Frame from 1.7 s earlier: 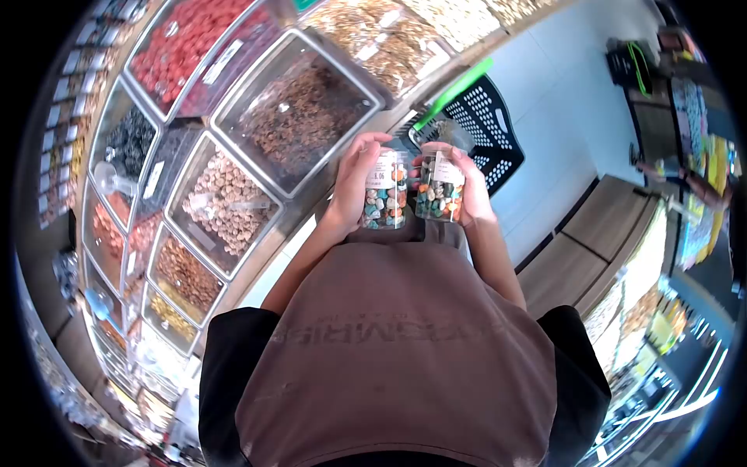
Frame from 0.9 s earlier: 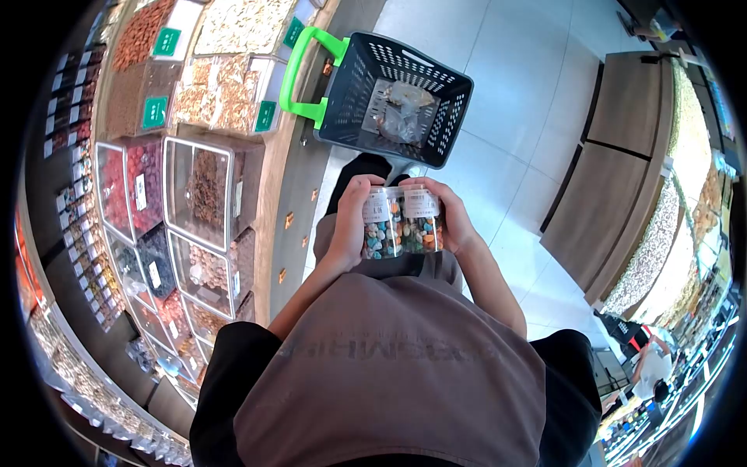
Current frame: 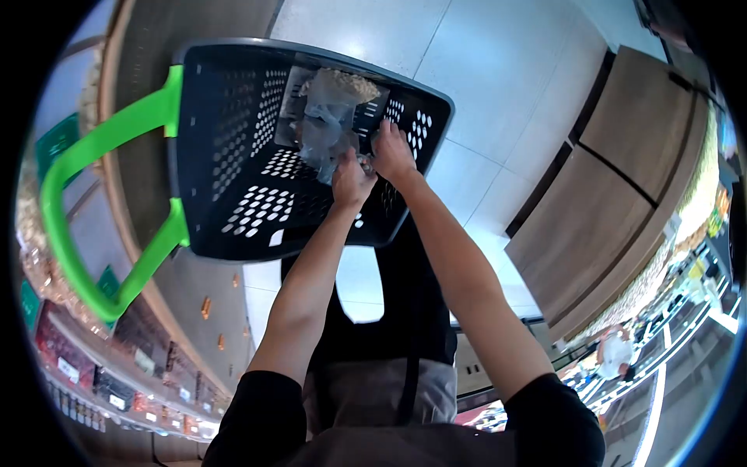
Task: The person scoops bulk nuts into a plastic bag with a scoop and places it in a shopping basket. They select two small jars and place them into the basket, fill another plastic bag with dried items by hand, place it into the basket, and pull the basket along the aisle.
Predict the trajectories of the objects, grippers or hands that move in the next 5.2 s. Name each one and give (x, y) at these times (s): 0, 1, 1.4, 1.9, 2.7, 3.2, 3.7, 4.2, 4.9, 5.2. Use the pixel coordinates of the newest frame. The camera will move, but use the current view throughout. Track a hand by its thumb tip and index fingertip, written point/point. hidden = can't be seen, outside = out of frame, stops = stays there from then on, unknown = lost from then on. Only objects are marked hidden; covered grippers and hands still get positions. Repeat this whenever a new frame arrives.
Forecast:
small clear jar of colorful candies: (364, 167) (333, 333) stops
small clear jar of colorful candies: (381, 142) outside stops
black shopping basket with green handle: (306, 152) (306, 152) (241, 190) (231, 249) (369, 222) (429, 181) (401, 150) (407, 155) (365, 265) (350, 311)
left hand: (374, 173)/(356, 155) (359, 160)/(352, 143) unknown
right hand: (371, 162)/(382, 130) (367, 157)/(376, 131) (328, 267)/(338, 263) (147, 343)/(152, 309) (258, 367)/(267, 336) (375, 343)/(399, 312) (412, 333)/(429, 296) (491, 315)/(490, 283) (581, 147)/(570, 133) (426, 236)/(425, 234)

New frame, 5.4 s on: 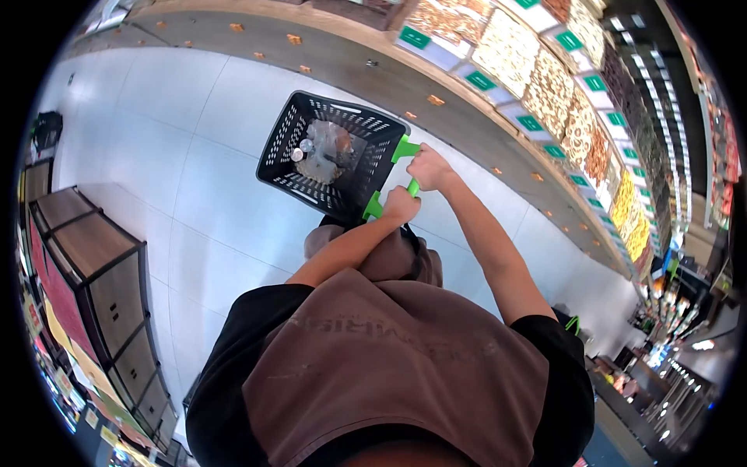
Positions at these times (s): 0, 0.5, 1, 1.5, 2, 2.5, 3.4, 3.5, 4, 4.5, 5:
black shopping basket with green handle: (330, 156) (249, 132) (193, 105) (157, 93) (127, 86) (110, 79) (93, 69) (91, 69) (85, 68) (84, 64) (84, 62)
left hand: (417, 200)/(406, 200) (324, 160)/(321, 162) (233, 128)/(232, 134) (180, 118)/(182, 125) (144, 101)/(145, 107) (120, 96)/(121, 101) (97, 83)/(98, 88) (95, 82)/(96, 87) (89, 78)/(90, 81) (87, 75)/(87, 80) (85, 73)/(85, 78)
right hand: (424, 179)/(424, 180) (331, 136)/(334, 133) (242, 108)/(245, 105) (189, 97)/(192, 96) (151, 84)/(154, 82) (123, 81)/(127, 80) (103, 70)/(105, 69) (100, 69)/(103, 68) (92, 66)/(95, 64) stops

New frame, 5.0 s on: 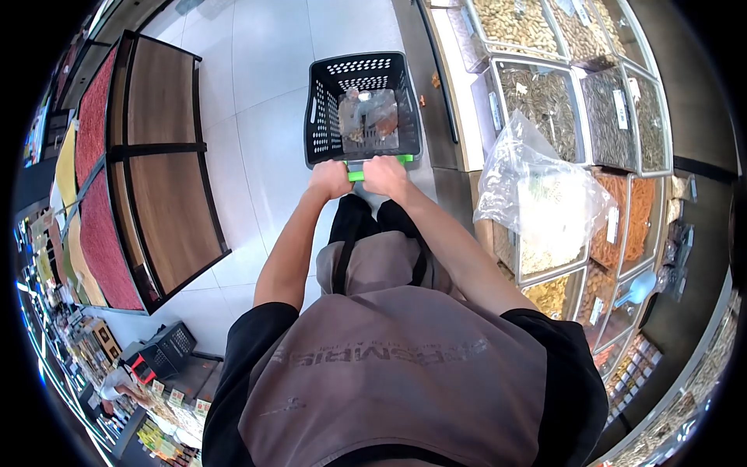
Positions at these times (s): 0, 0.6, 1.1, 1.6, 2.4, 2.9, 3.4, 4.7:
black shopping basket with green handle: (363, 112) (367, 93) (344, 56) (331, 16) outside outside outside outside
left hand: (348, 180)/(339, 179) (349, 169)/(339, 170) (341, 134)/(334, 135) (334, 79)/(330, 84) outside/(327, 4) outside outside (323, 12)/(323, 18)
right hand: (371, 179)/(374, 177) (371, 167)/(374, 165) (364, 133)/(369, 130) (360, 83)/(366, 81) (353, 0)/outside outside outside outside

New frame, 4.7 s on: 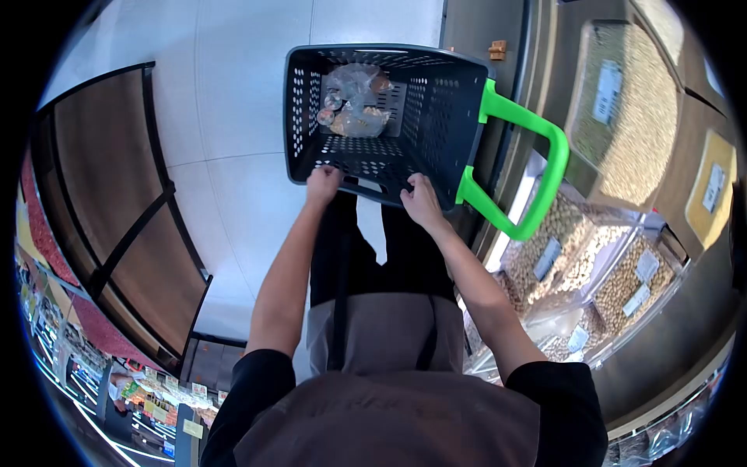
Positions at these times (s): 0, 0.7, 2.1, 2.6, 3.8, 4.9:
black shopping basket with green handle: (383, 123) (406, 100) stops
clear plastic bag for peanuts: (358, 118) (358, 116) (407, 326) (502, 435) (536, 392) (584, 335)
left hand: (335, 171)/(334, 174) (350, 125)/(342, 125) (348, 345)/(349, 355) outside (518, 378)/(503, 377) (599, 317)/(587, 308)
right hand: (405, 188)/(412, 176) (367, 128)/(375, 122) (452, 317)/(443, 321) (450, 374)/(506, 349) (544, 402)/(545, 391) (564, 352)/(564, 337)

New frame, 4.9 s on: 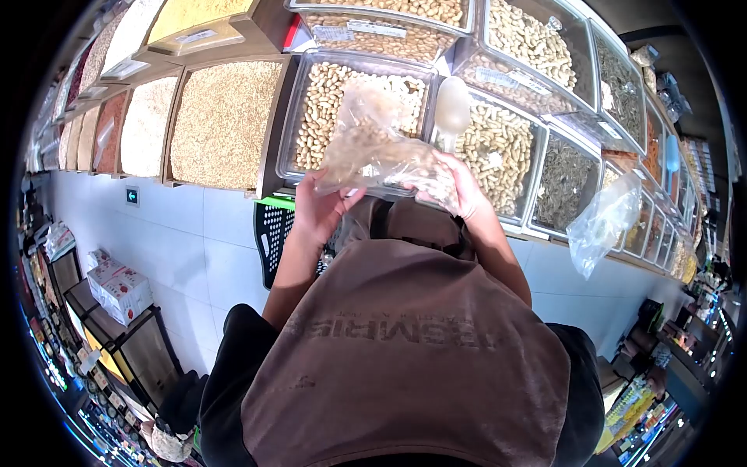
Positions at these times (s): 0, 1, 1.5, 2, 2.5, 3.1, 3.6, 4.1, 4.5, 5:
clear plastic bag for peanuts: (379, 152) (365, 102) (375, 80) (405, 2) (545, 50) (508, 15) (462, 14) stops
translucent plastic scoop: (452, 113) (452, 113) (452, 113) (452, 113) (452, 113) (452, 113) (452, 113) (451, 111) (341, 113) (252, 113)
clear square bin lid with knob: (493, 154) (493, 154) (493, 154) (493, 154) (493, 154) (493, 154) (493, 154) (485, 156) (485, 150) (366, 118)
left hand: (323, 169)/(342, 162) (265, 89)/(267, 80) (212, 26)/(214, 16) unknown
right hand: (437, 152)/(410, 159) (474, 92)/(473, 95) (540, 41)/(537, 52) (676, 44)/(668, 32) (609, 100)/(601, 94) (539, 40)/(530, 39) (508, 131)/(517, 130) (485, 160)/(499, 154) (493, 150)/(503, 142) (361, 119)/(374, 109)

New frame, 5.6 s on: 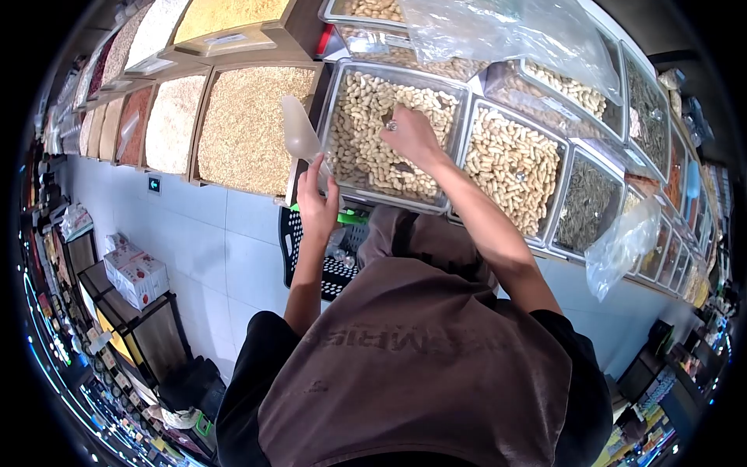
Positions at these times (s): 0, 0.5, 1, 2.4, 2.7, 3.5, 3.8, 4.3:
black shopping basket with green handle: (330, 251) (330, 251) (330, 251) (319, 303) (367, 335) (394, 379) (379, 396) (418, 409)
translucent plastic scoop: (301, 135) (332, 126) (488, 124) (488, 156) (488, 156) (488, 156) (488, 156) hidden
left hand: (331, 178)/(321, 155) (356, 176)/(350, 151) (475, 208)/(486, 179) (353, 224)/(357, 228) (396, 268)/(401, 276) (427, 352)/(420, 350) (411, 374)/(405, 370) (407, 392)/(400, 385)
right hand: (388, 132)/(398, 124) (381, 130)/(398, 125) (487, 165)/(480, 157) (431, 257)/(437, 256) (472, 288)/(476, 284) (434, 343)/(429, 338) (423, 371)/(424, 366) (420, 393)/(423, 387)

